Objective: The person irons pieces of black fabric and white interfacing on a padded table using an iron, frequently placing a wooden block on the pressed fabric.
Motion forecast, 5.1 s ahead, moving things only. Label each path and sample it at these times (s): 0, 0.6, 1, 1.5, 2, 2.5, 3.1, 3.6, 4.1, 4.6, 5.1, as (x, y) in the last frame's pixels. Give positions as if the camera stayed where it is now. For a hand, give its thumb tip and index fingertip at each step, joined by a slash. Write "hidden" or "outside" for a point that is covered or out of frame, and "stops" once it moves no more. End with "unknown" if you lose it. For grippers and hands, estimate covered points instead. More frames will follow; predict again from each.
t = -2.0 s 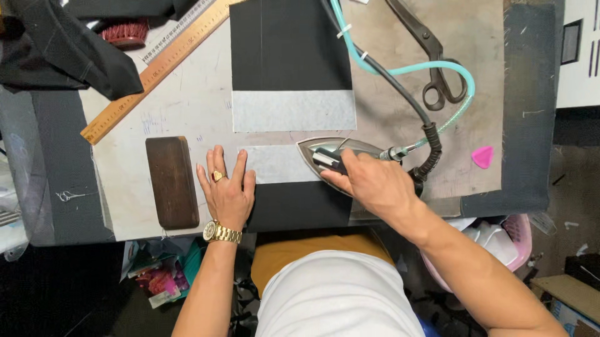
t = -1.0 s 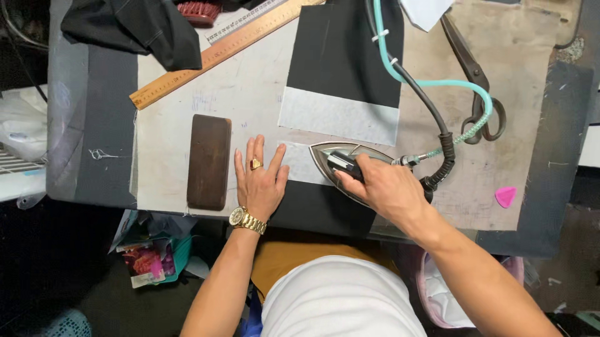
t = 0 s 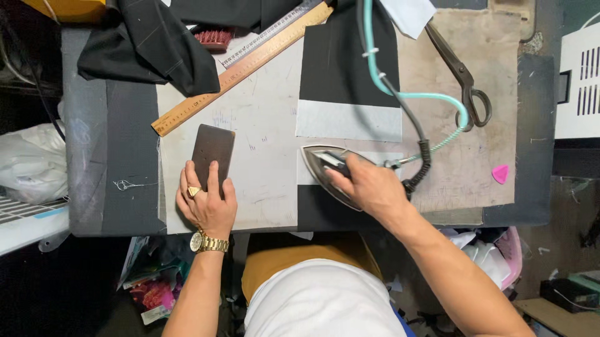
steam iron: (345, 174) (405, 172) (332, 162) (324, 158) (321, 154) (320, 152) (319, 153) (318, 152) (319, 149) (339, 152) (408, 194)
dark wooden block: (211, 161) (209, 161) (207, 160) (208, 158) (209, 157) (208, 156) (209, 156) (210, 155) (209, 154) (205, 157) (331, 151)
left hand: (225, 176)/(214, 162) (223, 178)/(212, 168) (223, 177)/(207, 169) (223, 176)/(208, 167) (224, 175)/(209, 167) (224, 175)/(208, 167) (224, 175)/(209, 166) (225, 174)/(210, 166) (225, 173)/(210, 164) (224, 171)/(206, 155) (323, 168)/(332, 152)
right hand: (329, 176)/(352, 173) (407, 171)/(419, 164) (322, 183)/(340, 165) (309, 173)/(330, 158) (302, 168)/(324, 154) (300, 166)/(323, 153) (300, 166)/(324, 153) (300, 165)/(323, 153) (300, 163)/(322, 151) (320, 159)/(342, 148) (409, 184)/(419, 180)

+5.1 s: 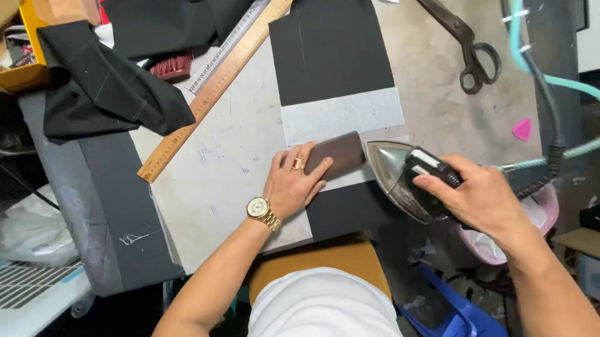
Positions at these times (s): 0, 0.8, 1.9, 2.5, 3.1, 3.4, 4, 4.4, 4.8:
steam iron: (422, 183) (340, 188) stops
dark wooden block: (328, 157) (220, 156) (220, 155) (221, 158) stops
left hand: (323, 179)/(329, 162) (229, 178)/(216, 162) (229, 176)/(216, 161) (229, 177)/(216, 162) (230, 176)/(217, 161) (230, 178)/(213, 160) stops
right hand: (420, 180)/(430, 172) (312, 221)/(336, 201) (308, 223)/(332, 203) (307, 223)/(332, 202) outside outside outside outside outside

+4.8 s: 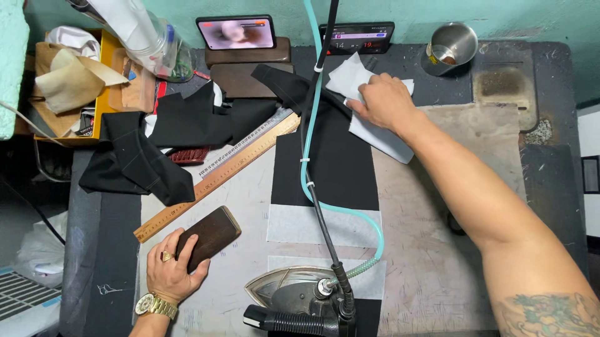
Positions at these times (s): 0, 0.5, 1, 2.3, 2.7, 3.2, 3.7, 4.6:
steam iron: (302, 297) (302, 297) (302, 297) (299, 293) (341, 322) (395, 320) (356, 283) (367, 273)
dark wooden block: (206, 238) (206, 237) (206, 237) (207, 232) (293, 262) (268, 284) (262, 271) (259, 271)
left hand: (206, 256)/(196, 235) (206, 257)/(195, 236) (206, 257)/(195, 236) (208, 253)/(196, 233) (283, 282)/(285, 260) (260, 311)/(260, 287) (259, 294)/(253, 273) (256, 290)/(248, 271)
right hand: (358, 101)/(371, 98) (339, 78)/(350, 52) (340, 78)/(351, 51) (263, 330)/(275, 303) outside (383, 328)/(392, 318) (328, 304)/(358, 295) (342, 296)/(375, 288)

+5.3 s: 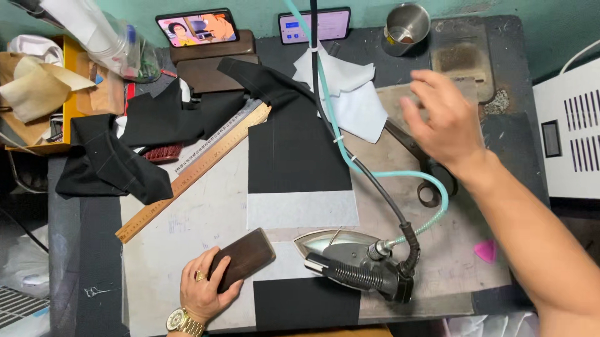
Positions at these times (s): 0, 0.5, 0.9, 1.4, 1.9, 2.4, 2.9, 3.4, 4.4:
left hand: (241, 277)/(229, 258) (238, 278)/(225, 256) (238, 279)/(225, 257) (239, 280)/(226, 257) (240, 279)/(227, 258) (240, 278)/(227, 257) (240, 277)/(227, 256) (240, 276)/(226, 255) (252, 288)/(238, 270)
right hand: (409, 99)/(412, 89) (338, 68)/(344, 61) (348, 68)/(340, 57) (348, 70)/(340, 58) (347, 71)/(338, 58) (347, 70)/(337, 56) (349, 69)/(340, 58) (352, 67)/(345, 57) (324, 282)/(329, 254)

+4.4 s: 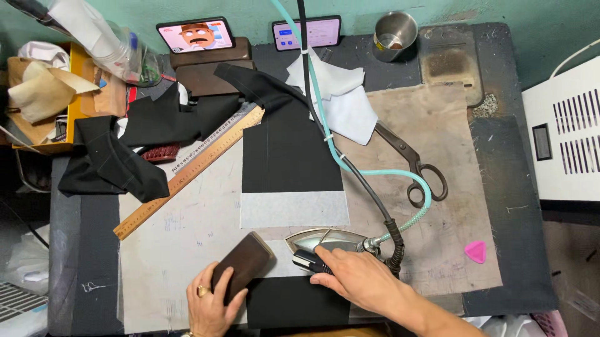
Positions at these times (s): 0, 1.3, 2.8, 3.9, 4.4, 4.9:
steam iron: (336, 253) (382, 261) (334, 272) stops
dark wooden block: (243, 265) (236, 254) (225, 260) stops
left hand: (245, 287)/(231, 268) (247, 274)/(230, 259) (234, 275)/(213, 264) stops
right hand: (313, 280)/(319, 252) (367, 280)/(375, 258) (343, 69)/(337, 62) (341, 64)/(335, 55) (337, 64)/(338, 55) (335, 57)/(337, 46)

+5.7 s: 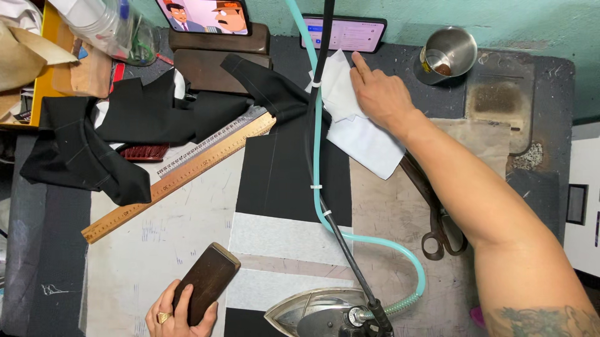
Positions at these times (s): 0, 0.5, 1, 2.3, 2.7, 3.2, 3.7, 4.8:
right hand: (365, 85)/(360, 75) (364, 84)/(355, 71) (362, 84)/(352, 68) (361, 85)/(353, 68) (362, 68)/(349, 45) (361, 88)/(352, 70) (362, 84)/(351, 63) outside

